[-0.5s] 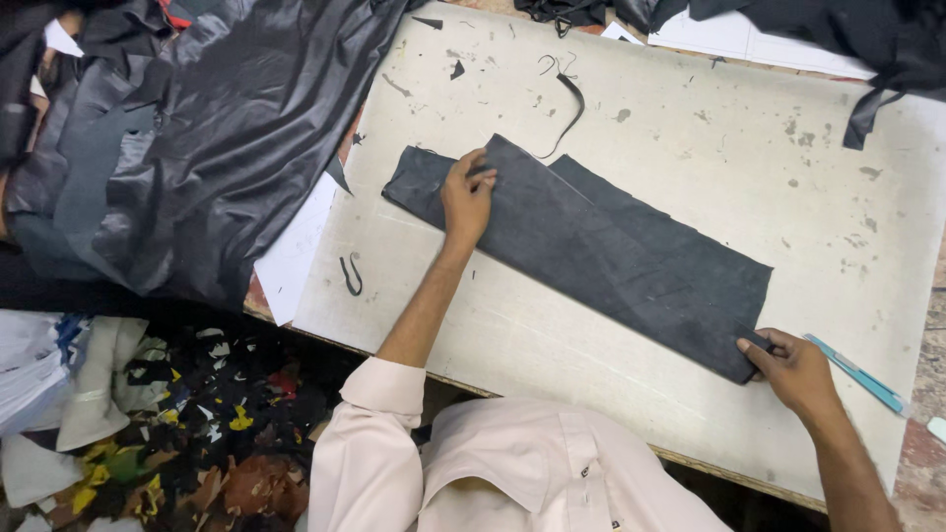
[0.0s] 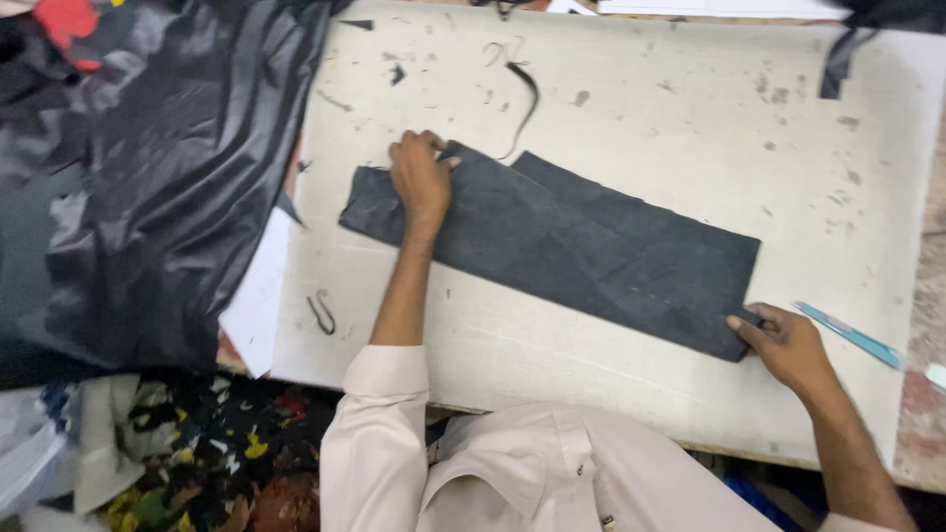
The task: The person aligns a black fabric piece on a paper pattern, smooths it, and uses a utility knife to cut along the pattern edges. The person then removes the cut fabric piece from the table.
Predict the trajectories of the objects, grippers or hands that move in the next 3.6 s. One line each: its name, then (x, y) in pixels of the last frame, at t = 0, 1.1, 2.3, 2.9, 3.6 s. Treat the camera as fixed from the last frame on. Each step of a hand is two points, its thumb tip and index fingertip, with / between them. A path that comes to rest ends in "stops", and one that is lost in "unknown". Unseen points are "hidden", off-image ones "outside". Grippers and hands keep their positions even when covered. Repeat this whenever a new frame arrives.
black fabric piece: (562, 248) (571, 233) (608, 229) (605, 230) (599, 230)
left hand: (454, 163)/(441, 151) (426, 168)/(416, 158) (453, 148)/(451, 136) (410, 198)/(394, 181) (397, 211)/(380, 186)
right hand: (732, 323)/(742, 318) (784, 323)/(795, 318) (777, 192)/(788, 181) (759, 265)/(768, 250) (762, 308)/(773, 288)

